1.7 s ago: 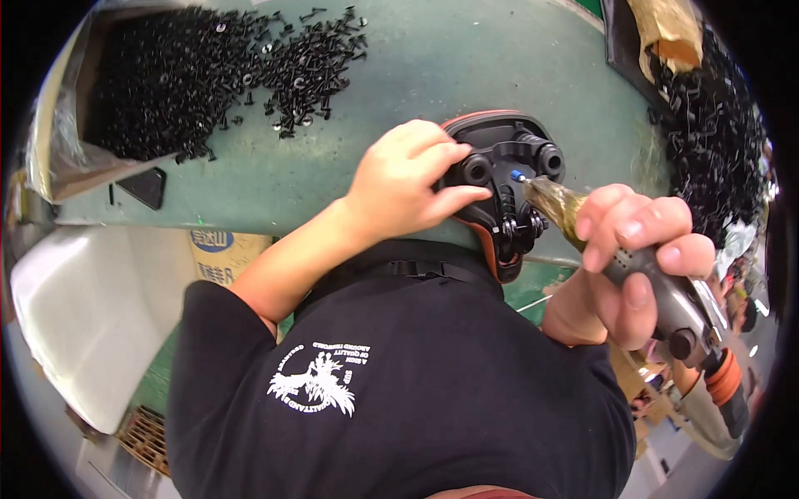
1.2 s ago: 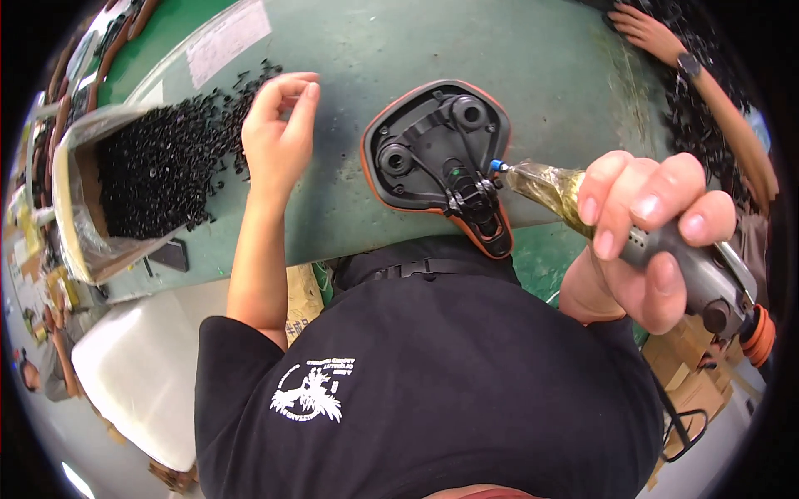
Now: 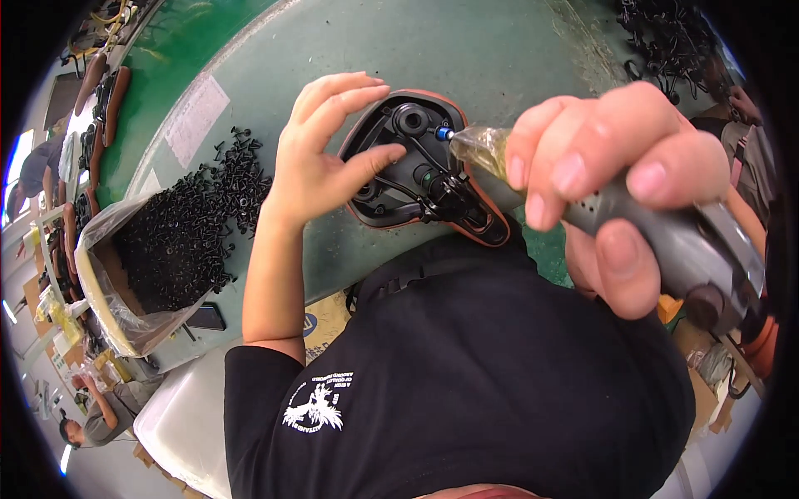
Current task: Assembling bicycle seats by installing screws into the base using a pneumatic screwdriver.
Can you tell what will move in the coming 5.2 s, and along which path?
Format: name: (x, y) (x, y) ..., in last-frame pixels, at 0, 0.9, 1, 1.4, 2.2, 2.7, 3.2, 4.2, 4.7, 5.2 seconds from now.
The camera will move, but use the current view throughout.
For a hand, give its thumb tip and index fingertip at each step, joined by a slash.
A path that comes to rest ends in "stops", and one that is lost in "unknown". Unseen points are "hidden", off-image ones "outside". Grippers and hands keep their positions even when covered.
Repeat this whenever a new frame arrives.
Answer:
pneumatic screwdriver: (630, 225) (463, 126) (457, 112) (602, 101) (582, 86) (388, 117) (393, 155) stops
brown and black bicycle seat: (418, 168) (409, 177) (410, 178) (413, 159) (115, 80) stops
left hand: (390, 148)/(382, 90) (421, 140)/(416, 113) (420, 141)/(415, 112) (400, 133)/(392, 99) (232, 157)/(220, 156) (352, 147)/(334, 133) (347, 151)/(339, 141) (343, 161)/(337, 153) (352, 164)/(345, 153) (354, 173)/(348, 157)
right hand: (607, 255)/(674, 189) (403, 127)/(409, 110) (399, 123)/(397, 98) (527, 74)/(545, 43) (536, 78)/(544, 60) (407, 139)/(401, 105) outside unknown

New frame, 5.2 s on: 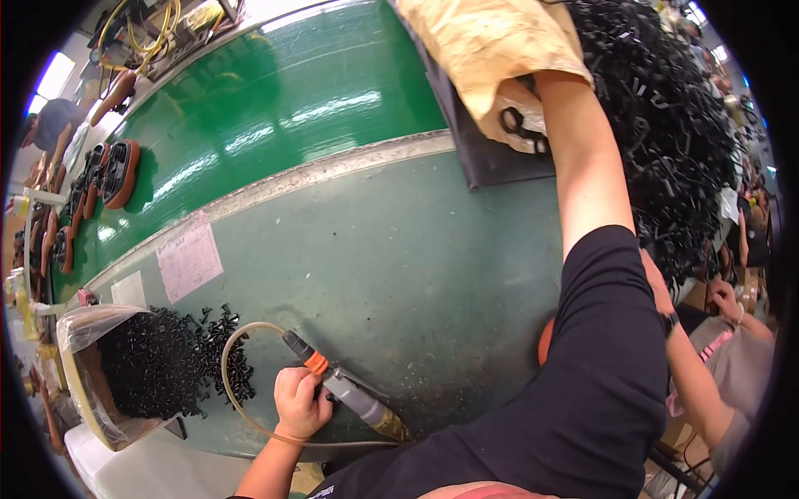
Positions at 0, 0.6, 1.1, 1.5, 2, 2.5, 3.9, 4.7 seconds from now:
pneumatic screwdriver: (358, 400) (358, 400) (358, 400) (358, 400) (358, 400) (358, 400) (509, 414) (580, 421)
brown and black bicycle seat: (547, 339) (547, 339) (547, 339) (547, 339) (547, 339) (547, 339) (547, 339) (567, 351)
brown paper bag: (497, 56) (486, 55) (485, 44) (480, 37) (487, 43) stops
bunch of black plastic rings: hidden hidden hidden (524, 126) (546, 199) (539, 294) stops
left hand: (323, 386)/(320, 377) (315, 385)/(314, 381) (320, 388)/(318, 381) (320, 381)/(317, 378) (319, 380)/(317, 378) (320, 375)/(308, 359) outside (231, 361)/(223, 353)
right hand: (483, 52)/(486, 32) (478, 35)/(481, 17) (468, 41)/(468, 21) (485, 96)/(490, 84) (564, 150)/(560, 123) (329, 458)/(310, 445) (472, 419)/(471, 407) (549, 421)/(559, 410)

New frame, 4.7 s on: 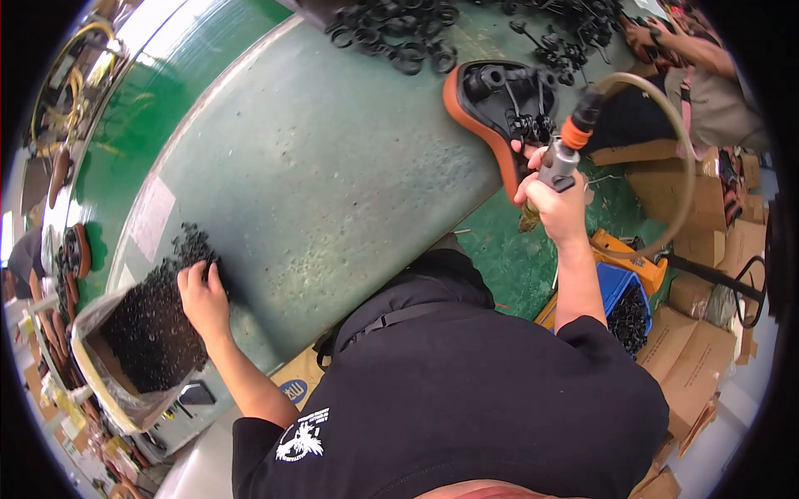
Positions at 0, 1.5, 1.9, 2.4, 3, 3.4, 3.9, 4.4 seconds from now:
pneumatic screwdriver: (558, 168) (271, 302) (255, 304) (199, 293) (217, 298) (202, 272) (249, 288) (341, 292)
brown and black bicycle seat: (502, 112) (278, 228) (295, 222) (309, 216) (322, 214) (322, 216) (316, 220) (316, 220)
small black screw: hidden (250, 293) (188, 287) (174, 291) hidden hidden hidden hidden
left hand: (209, 267)/(201, 265) (279, 277)/(284, 255) (272, 220)/(231, 200) (281, 207)/(261, 199) (288, 206)/(258, 194) (283, 208)/(259, 201) (227, 250)/(217, 252) (291, 277)/(287, 247)
right hand: (524, 183)/(526, 166) (311, 325)/(232, 287) (282, 336)/(194, 291) (221, 292)/(167, 274) (225, 289)/(195, 283) (210, 272)/(176, 258) (277, 285)/(168, 263) (393, 354)/(277, 310)

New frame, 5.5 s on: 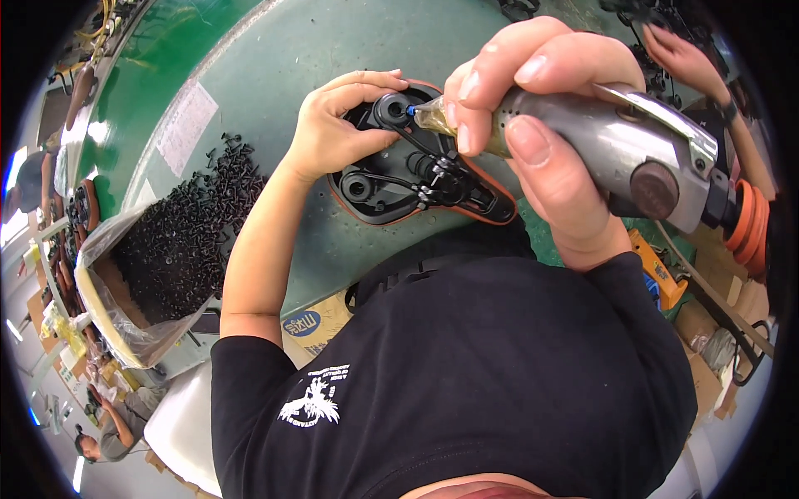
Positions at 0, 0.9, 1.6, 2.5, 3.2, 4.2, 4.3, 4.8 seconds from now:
pneumatic screwdriver: (581, 143) (431, 119) (551, 134) (550, 152) (608, 233) (586, 249) (572, 225) (477, 195)
brown and black bicycle seat: (409, 165) (379, 170) (384, 176) (110, 127) stops
brown and black bicycle seat: (578, 54) (578, 54) hidden (517, 88) (358, 169) (425, 143) (429, 141) (423, 148)
small black screw: hidden hidden hidden hidden (277, 160) (367, 173) (371, 169) (312, 169)
left hand: (391, 133)/(396, 99) (403, 133)/(392, 106) (401, 127)/(406, 92) (250, 177)/(236, 172) (267, 166)/(272, 155) (389, 137)/(366, 96) (391, 126)/(368, 96) (397, 132)/(370, 95)
right hand: (516, 143)/(528, 63) (422, 139)/(394, 77) (506, 120)/(480, 43) (515, 181)/(514, 159) (608, 283)/(624, 158) (573, 242)/(644, 178) (541, 216)/(570, 166) (461, 182)/(444, 110)

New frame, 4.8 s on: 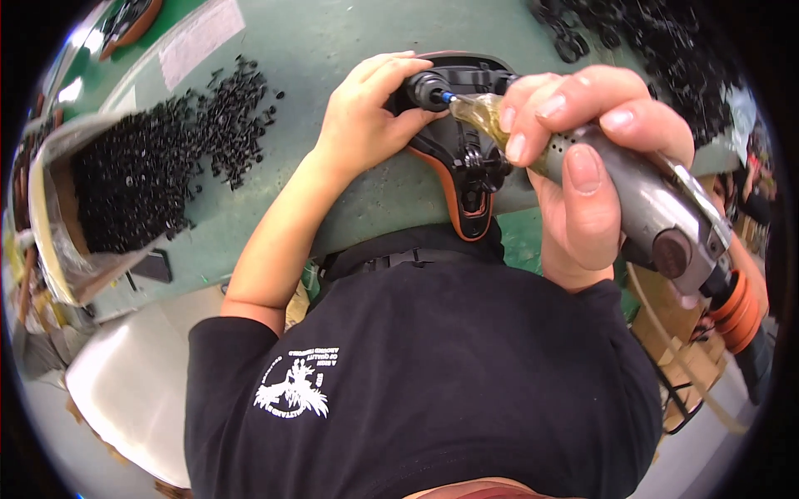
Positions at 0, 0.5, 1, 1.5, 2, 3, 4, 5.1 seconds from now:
pneumatic screwdriver: (605, 185) (489, 163) (489, 98) (613, 184) (667, 265) (682, 251) (621, 158) (677, 217)
small black screw: hidden hidden hidden hidden (467, 161) (636, 158) hidden hidden
left hand: (433, 112)/(426, 67) (438, 114)/(430, 76) (438, 112)/(427, 77) (274, 116)/(258, 105) (435, 153)/(452, 139) (455, 118)/(471, 86) (479, 125)/(476, 88) (441, 98)/(462, 64)
right hand: (575, 170)/(628, 114) (476, 152)/(489, 104) (425, 80)/(429, 34) (613, 201)/(662, 124) (676, 325)/(738, 280) (654, 222)/(703, 204) (557, 120)/(583, 103) (654, 184)/(685, 150)

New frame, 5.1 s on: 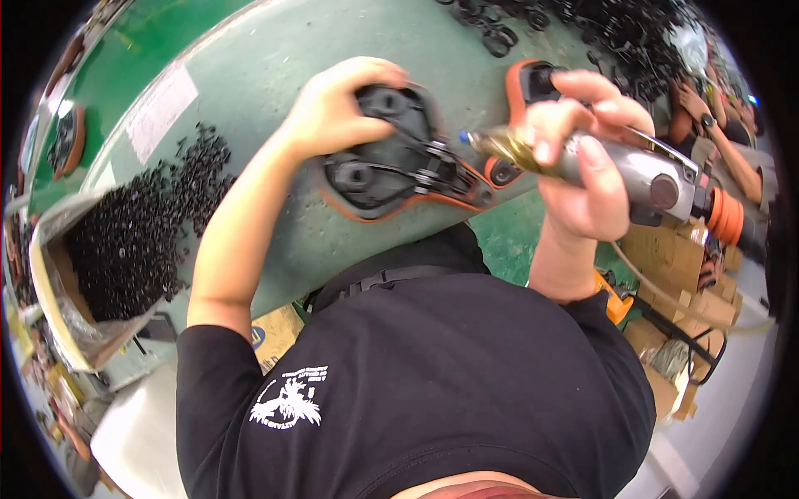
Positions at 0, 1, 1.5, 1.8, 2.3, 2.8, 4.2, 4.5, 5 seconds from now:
pneumatic screwdriver: (618, 172) (458, 180) (574, 193) (542, 229) (544, 241) (474, 178) (471, 180) (556, 230) (621, 232)
brown and black bicycle seat: (397, 156) (81, 78) (81, 78) (81, 78) (81, 78) hidden hidden hidden hidden
brown and black bicycle seat: (534, 94) (372, 153) (365, 152) (365, 152) (365, 152) (379, 152) (388, 153) stops
small black screw: hidden hidden hidden (315, 185) (348, 201) (307, 153) hidden hidden hidden
small black screw: hidden hidden hidden hidden hidden hidden hidden (372, 192) (469, 146)
left hand: (381, 124)/(393, 87) (244, 182)/(237, 177) (255, 174)/(248, 166) (304, 195)/(309, 174) (381, 220)/(388, 175) (354, 140)/(331, 120) (235, 200)/(230, 194) (360, 199)/(373, 180) (412, 202)/(419, 147)
right hand: (585, 148)/(607, 102) (458, 212)/(443, 199) (562, 212)/(567, 152) (599, 286)/(641, 129) (583, 318)/(604, 244) (474, 196)/(472, 87) (505, 190)/(474, 107) (598, 306)/(651, 220) (610, 309)/(664, 241)

